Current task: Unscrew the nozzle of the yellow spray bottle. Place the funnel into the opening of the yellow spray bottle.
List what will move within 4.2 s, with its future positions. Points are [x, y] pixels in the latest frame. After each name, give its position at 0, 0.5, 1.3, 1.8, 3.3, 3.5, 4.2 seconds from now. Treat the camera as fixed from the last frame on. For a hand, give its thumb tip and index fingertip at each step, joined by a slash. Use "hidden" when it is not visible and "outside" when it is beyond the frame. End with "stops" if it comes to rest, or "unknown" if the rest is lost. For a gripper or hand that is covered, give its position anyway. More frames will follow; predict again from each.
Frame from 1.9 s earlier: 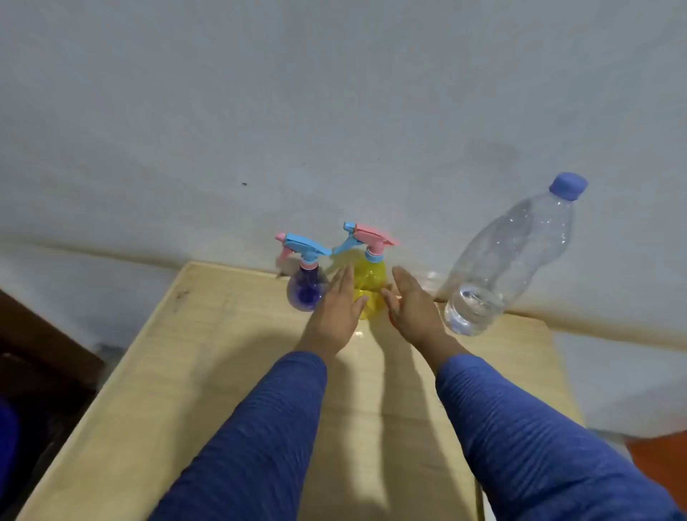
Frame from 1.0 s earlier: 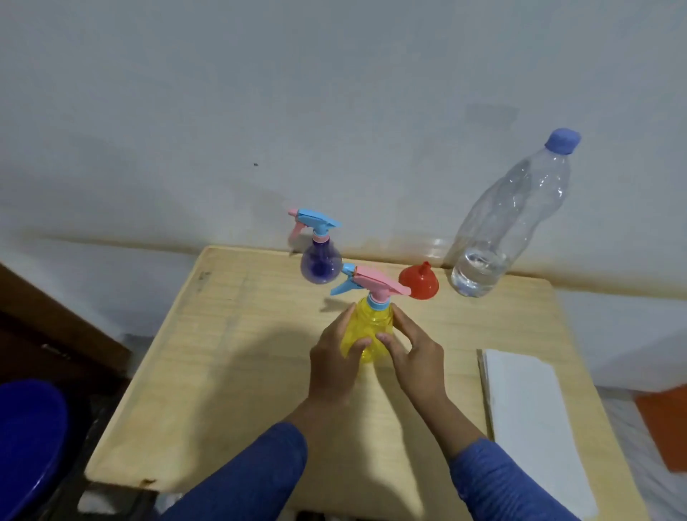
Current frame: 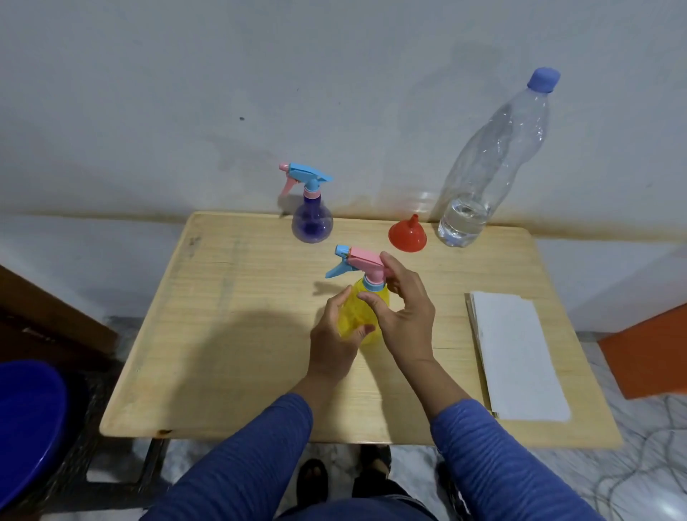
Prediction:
pink spray nozzle with blue trigger: [365, 262] [374, 270] [383, 273] [387, 275] [359, 264] [365, 269] [357, 270]
right hand: [363, 294]/[384, 251] [364, 289]/[383, 235] [379, 297]/[375, 233] [385, 295]/[373, 236] [370, 274]/[359, 247] [373, 280]/[366, 250] [399, 240]/[420, 219]

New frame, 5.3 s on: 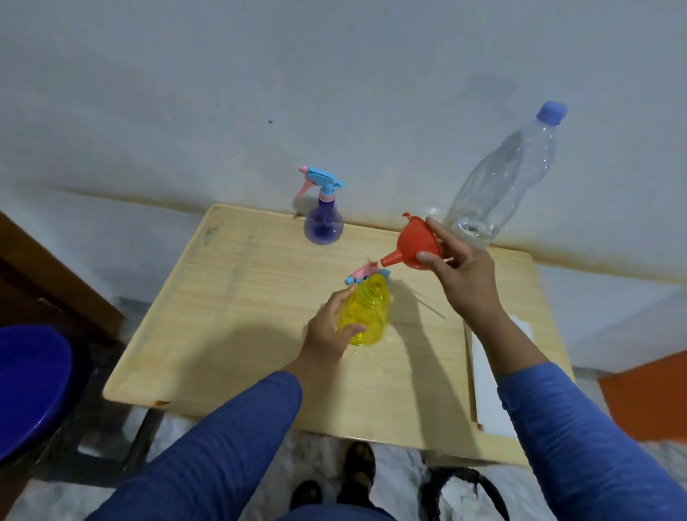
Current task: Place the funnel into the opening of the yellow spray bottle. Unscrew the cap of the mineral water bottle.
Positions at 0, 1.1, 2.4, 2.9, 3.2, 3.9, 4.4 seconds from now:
yellow spray bottle: [365, 310] [365, 313] [375, 329] stops
red funnel: [415, 244] [381, 267] stops
clear plastic water bottle: [502, 188] [502, 188] [502, 188] [502, 188] [510, 194] [514, 197] [499, 264]
blue bottle cap: [552, 113] [552, 113] [552, 113] [552, 113] [550, 115] [570, 104] [574, 153]
left hand: [367, 326]/[358, 287] [367, 325]/[354, 287] [443, 144]/[417, 120] [547, 138]/[532, 97] [538, 165]/[526, 111] [533, 167]/[537, 107] [527, 227]/[533, 152]
right hand: [418, 254]/[430, 216] [394, 294]/[388, 272] [532, 174]/[555, 138] [569, 131]/[595, 87] [546, 126]/[561, 95] [557, 116]/[571, 94] [559, 162]/[582, 136]

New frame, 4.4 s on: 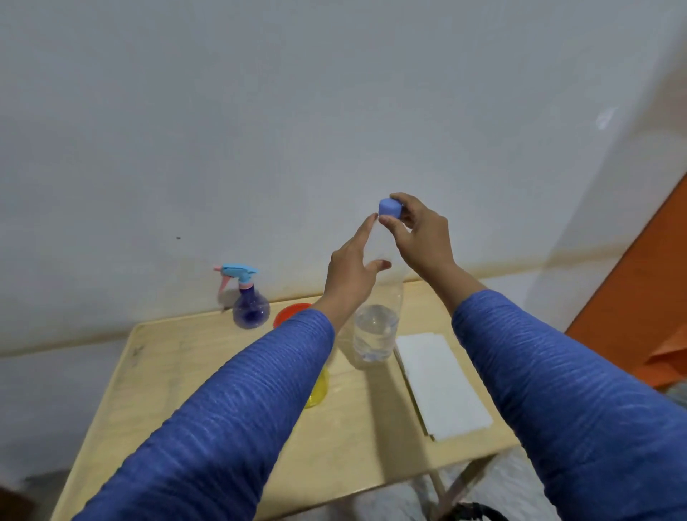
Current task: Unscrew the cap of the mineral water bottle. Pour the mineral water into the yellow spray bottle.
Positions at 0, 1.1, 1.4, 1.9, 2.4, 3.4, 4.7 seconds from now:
yellow spray bottle: [317, 389] [317, 389] [317, 389] [317, 389] [317, 389] [317, 389] [305, 371]
clear plastic water bottle: [380, 292] [376, 319] [376, 319] [376, 318] [378, 318] [373, 311] [368, 315]
blue bottle cap: [390, 208] [385, 243] [386, 244] [385, 243] [411, 246] hidden [429, 394]
left hand: [386, 261]/[369, 213] [381, 299]/[367, 248] [381, 297]/[366, 248] [380, 299]/[366, 248] [381, 301]/[367, 249] [379, 298]/[362, 250] [310, 377]/[270, 366]
right hand: [383, 216]/[391, 197] [375, 248]/[384, 225] [374, 249]/[373, 232] [382, 246]/[375, 227] [404, 253]/[416, 227] [407, 362]/[424, 328] [353, 330]/[355, 252]

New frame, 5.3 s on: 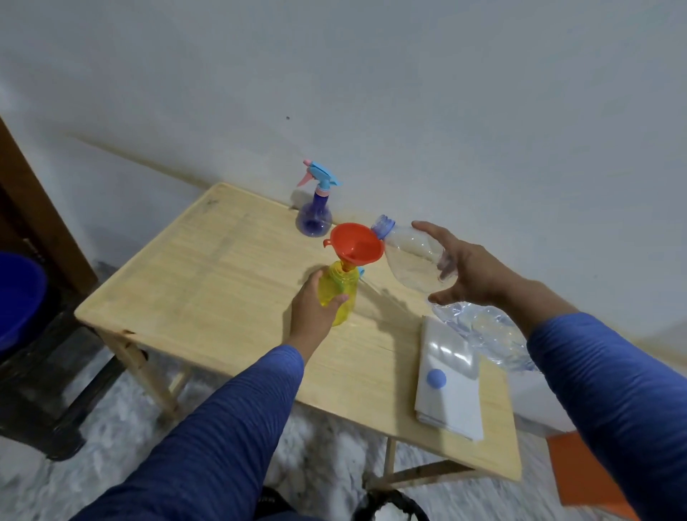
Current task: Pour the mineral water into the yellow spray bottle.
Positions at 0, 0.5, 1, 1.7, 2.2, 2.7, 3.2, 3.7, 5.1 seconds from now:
clear plastic water bottle: [456, 290] [472, 280] [471, 275] [471, 270] [473, 271] [465, 281] [471, 239] [454, 232] [457, 226]
right hand: [431, 301]/[412, 223] [456, 296]/[421, 225] [458, 290]/[416, 223] [460, 286]/[417, 220] [464, 287]/[419, 222] [445, 292]/[432, 215] [452, 238]/[522, 189] [434, 230]/[503, 199] [362, 250]/[372, 242]

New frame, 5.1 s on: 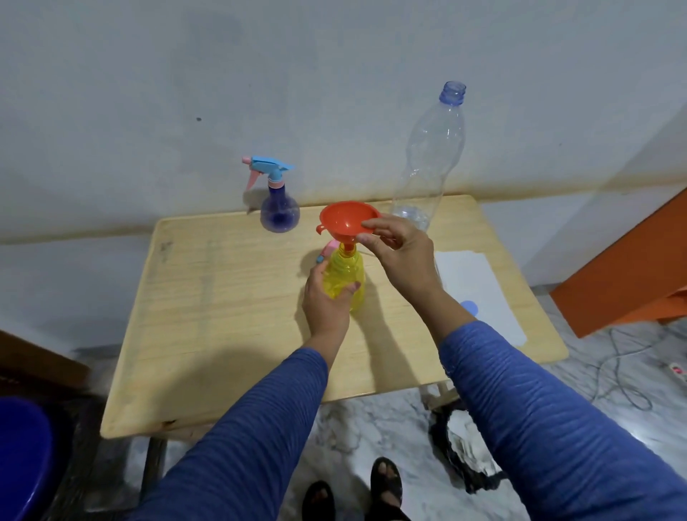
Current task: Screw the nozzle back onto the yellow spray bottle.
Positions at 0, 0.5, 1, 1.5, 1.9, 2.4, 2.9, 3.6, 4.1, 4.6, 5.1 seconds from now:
pink spray nozzle with blue trigger: [328, 250] [328, 250] [328, 250] [328, 250] [328, 250] [328, 250] [328, 251] [340, 113] [347, 81] [335, 203] [326, 227]
red funnel: [349, 220] [350, 224] [357, 216] [404, 254] [401, 286] [388, 293] stops
right hand: [359, 236]/[364, 223] [358, 240]/[363, 227] [370, 228]/[373, 221] [419, 255]/[420, 256] [417, 278]/[416, 280] [387, 256]/[386, 243] [343, 249]/[333, 237] [361, 136]/[361, 94] [361, 117]/[369, 69] [345, 231]/[345, 193] [345, 249]/[338, 203]

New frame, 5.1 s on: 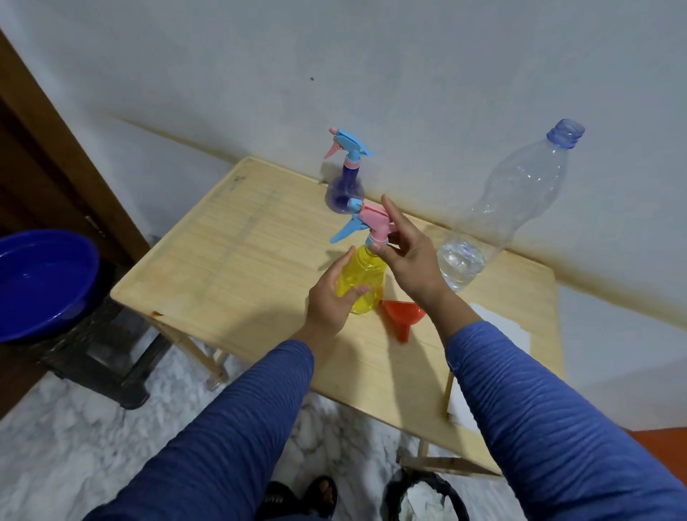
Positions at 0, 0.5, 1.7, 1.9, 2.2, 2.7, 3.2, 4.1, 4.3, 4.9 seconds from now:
pink spray nozzle with blue trigger: [371, 220] [366, 227] [371, 222] [378, 219] [378, 225] [389, 224] stops
right hand: [370, 244]/[386, 197] [372, 250]/[377, 211] [370, 245]/[382, 199] [368, 245]/[385, 199] [366, 252]/[379, 191] [377, 246]/[379, 208] [367, 249]/[378, 209] [369, 250]/[374, 208] [366, 249]/[371, 212] [374, 251]/[377, 204]

